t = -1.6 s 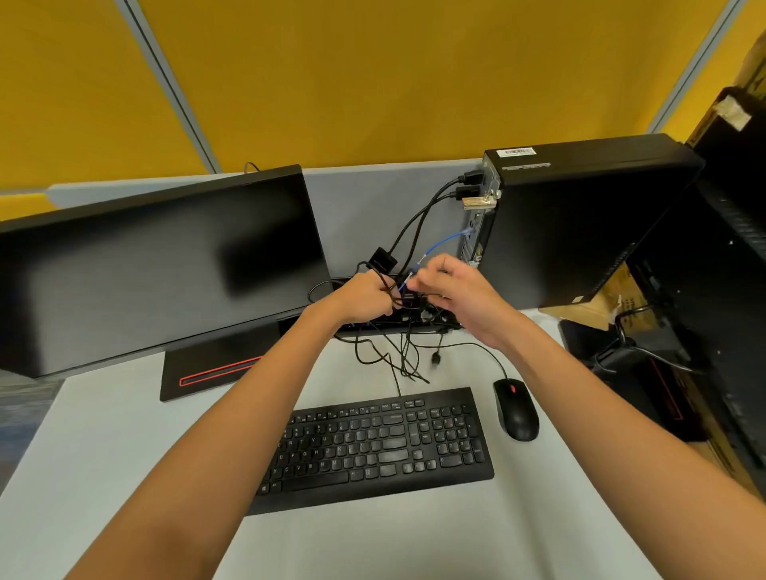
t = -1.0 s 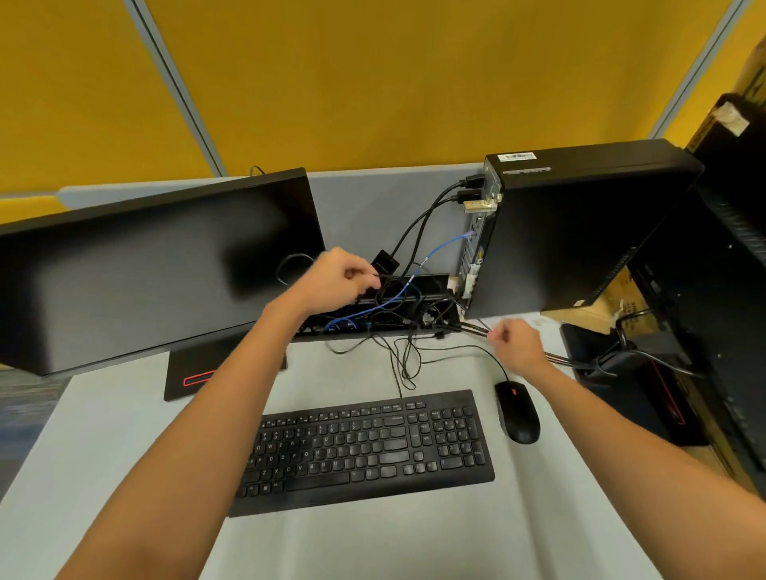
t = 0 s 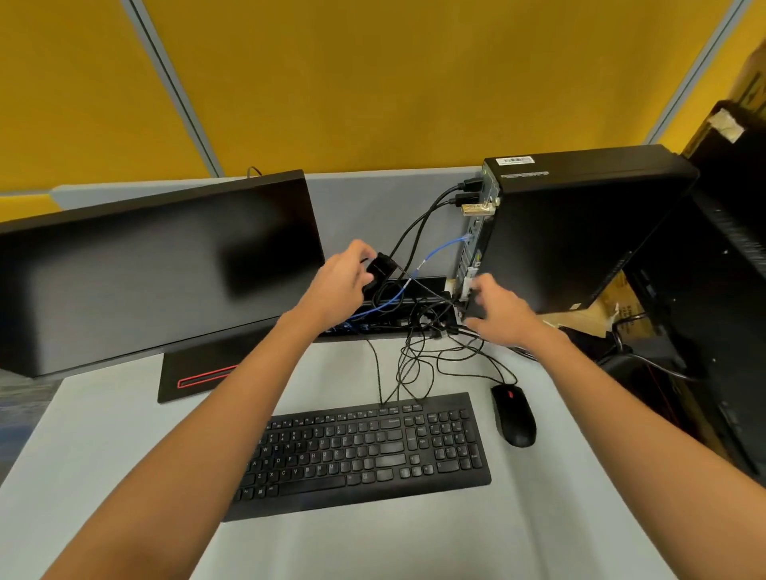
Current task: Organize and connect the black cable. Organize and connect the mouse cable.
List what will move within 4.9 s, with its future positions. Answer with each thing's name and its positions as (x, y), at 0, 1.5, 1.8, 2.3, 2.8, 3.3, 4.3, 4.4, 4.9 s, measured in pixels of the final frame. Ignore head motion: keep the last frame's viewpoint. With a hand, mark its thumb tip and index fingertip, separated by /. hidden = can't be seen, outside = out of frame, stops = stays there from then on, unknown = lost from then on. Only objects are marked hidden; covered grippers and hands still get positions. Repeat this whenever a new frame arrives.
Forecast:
black keyboard USB cable: (401, 287) (405, 218) (416, 215) (397, 154) (404, 259) (413, 214) (404, 258) (405, 258) (404, 229)
left hand: (360, 276)/(372, 261) (402, 213)/(387, 247) (422, 199)/(408, 226) (337, 163)/(333, 192) (423, 232)/(415, 256) (342, 269)/(342, 299) (398, 269)/(398, 262) (403, 243)/(397, 256) (375, 236)/(381, 242)
right hand: (468, 319)/(472, 295) (396, 266)/(415, 203) (412, 212)/(424, 172) (517, 218)/(512, 229) (409, 255)/(401, 238) (531, 234)/(521, 244) (414, 273)/(411, 257) (405, 270)/(408, 254) (424, 220)/(457, 242)

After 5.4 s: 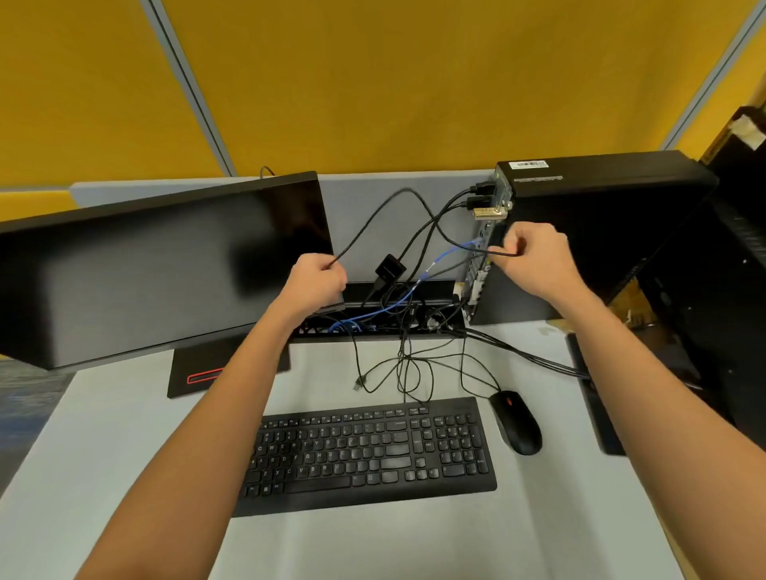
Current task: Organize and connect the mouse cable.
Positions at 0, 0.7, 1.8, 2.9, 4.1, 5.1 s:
black keyboard USB cable: (405, 191) (372, 226) (355, 242) (376, 293) (367, 381) (381, 356)
black mouse with red wheel: (516, 422) (516, 422) (516, 422) (516, 422) (491, 382) (500, 384)
thin black mouse cable: (425, 368) (414, 366) (503, 397) (501, 343) (504, 343) (547, 406)
left hand: (329, 282)/(344, 285) (367, 227)/(376, 247) (339, 244)/(352, 249) (371, 292)/(370, 287) (349, 383)/(364, 361) (387, 338)/(381, 359)
right hand: (494, 249)/(511, 258) (405, 390)/(414, 389) (530, 453)/(521, 429) (495, 363)/(500, 321) (498, 350)/(488, 355) (531, 390)/(533, 396)

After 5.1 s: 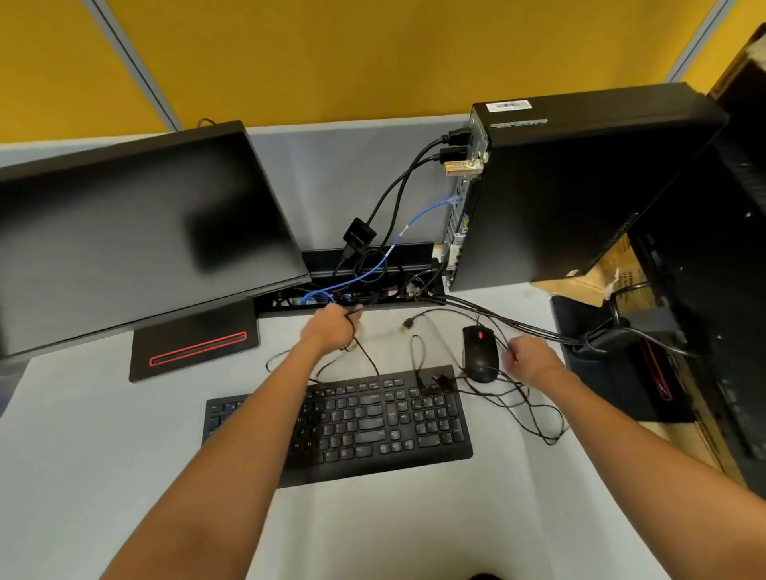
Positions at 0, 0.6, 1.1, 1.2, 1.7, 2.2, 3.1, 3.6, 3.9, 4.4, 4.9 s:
black keyboard USB cable: (353, 330) (364, 332) (349, 360) (353, 367) (374, 336) (396, 276) (374, 214) (343, 209) (363, 138) (405, 220) (360, 271)
black mouse with red wheel: (480, 353) (488, 358) (533, 394) (543, 376) (505, 385) stops
thin black mouse cable: (517, 392) (505, 433) stops
left hand: (359, 310)/(353, 332) (372, 326)/(354, 329) (350, 386)/(341, 369) (355, 397)/(351, 373) (352, 363)/(358, 331) (400, 294)/(382, 294) (359, 213)/(351, 227) (344, 171)/(352, 165) (338, 195)/(318, 211) (398, 223)/(424, 247) (346, 222)/(363, 240)
right hand: (511, 357)/(513, 365) (465, 378)/(458, 350) (517, 377)/(500, 356) (500, 359)/(487, 335) (463, 326)/(440, 326) (426, 255)/(422, 257) (439, 188)/(440, 184) (336, 240)/(334, 226) (430, 157)/(411, 184) (488, 196)/(479, 222) (435, 260)/(430, 212)

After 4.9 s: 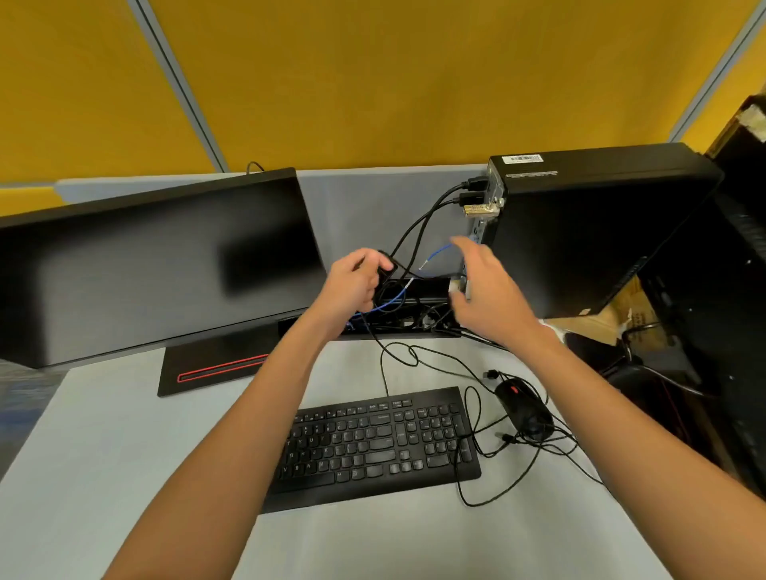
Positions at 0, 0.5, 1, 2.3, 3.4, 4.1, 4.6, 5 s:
black keyboard USB cable: (385, 299) (387, 312) (396, 297) (413, 321) (403, 319) (383, 332) (379, 319) (388, 316)
left hand: (375, 255)/(389, 271) (363, 299)/(374, 313) (376, 280)/(384, 286) (413, 310)/(423, 304) (411, 289)/(431, 343) (386, 304)/(421, 314) (386, 292)/(391, 325) (416, 316)/(423, 310)
right hand: (454, 292)/(450, 249) (509, 305)/(491, 307) (424, 302)/(419, 316) (423, 326)/(423, 338) (409, 312)/(419, 322) (404, 308)/(404, 334) (388, 311)/(391, 329) (392, 370)/(392, 374)

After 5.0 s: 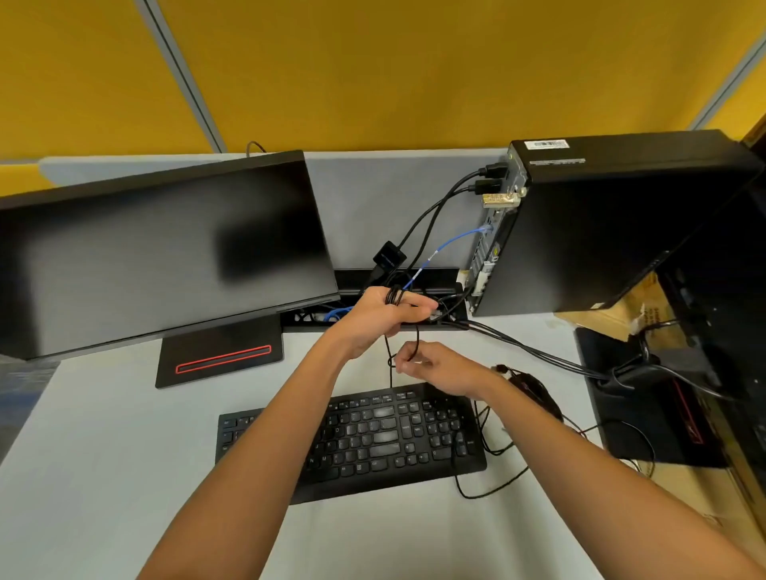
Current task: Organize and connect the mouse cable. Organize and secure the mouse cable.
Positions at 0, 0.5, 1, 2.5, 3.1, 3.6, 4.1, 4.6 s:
black keyboard USB cable: (397, 311) (396, 319) (376, 303) (401, 304) (376, 321) (382, 303) (384, 308) (384, 336)
left hand: (428, 313)/(435, 306) (403, 343)/(432, 319) (401, 277)/(378, 295) (428, 330)/(429, 328) (383, 289)/(401, 297) (392, 297)/(411, 308) (394, 304)/(403, 305) (402, 315)/(413, 349)
right hand: (400, 366)/(401, 371) (407, 344)/(404, 342) (400, 397)/(375, 368) (477, 242)/(486, 282) (379, 349)/(377, 331) (388, 331)/(386, 334) (547, 159)/(532, 171) (479, 324)/(489, 328)

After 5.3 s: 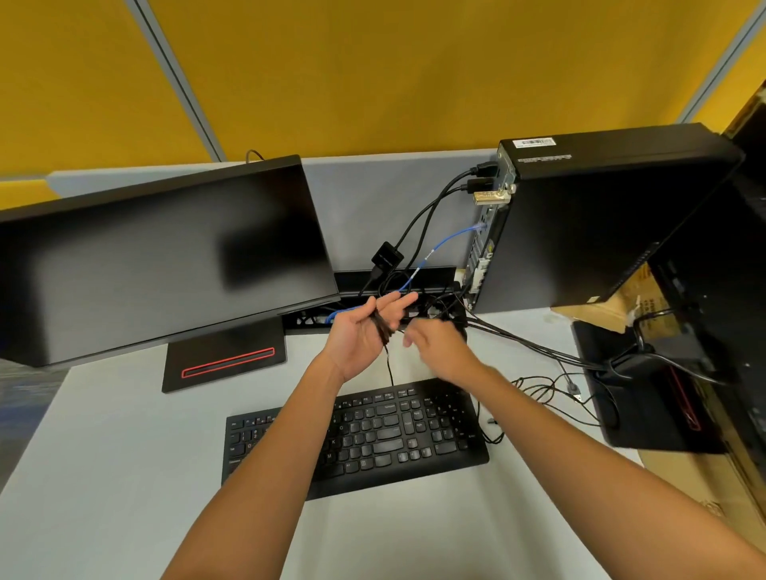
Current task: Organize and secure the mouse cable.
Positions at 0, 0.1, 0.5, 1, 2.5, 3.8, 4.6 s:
black keyboard USB cable: (382, 325) (393, 324) (369, 329) (384, 329) (398, 326) (406, 314) (408, 306)
left hand: (377, 299)/(403, 296) (385, 300)/(410, 301) (374, 307)/(394, 345) (380, 288)/(419, 307) (400, 287)/(434, 352) (410, 291)/(399, 319) (409, 302)/(413, 306)
right hand: (414, 333)/(409, 349) (398, 357)/(400, 366) (439, 288)/(442, 294) (407, 343)/(405, 353) (427, 279)/(428, 292) (414, 279)/(401, 286) (419, 298)/(413, 291)

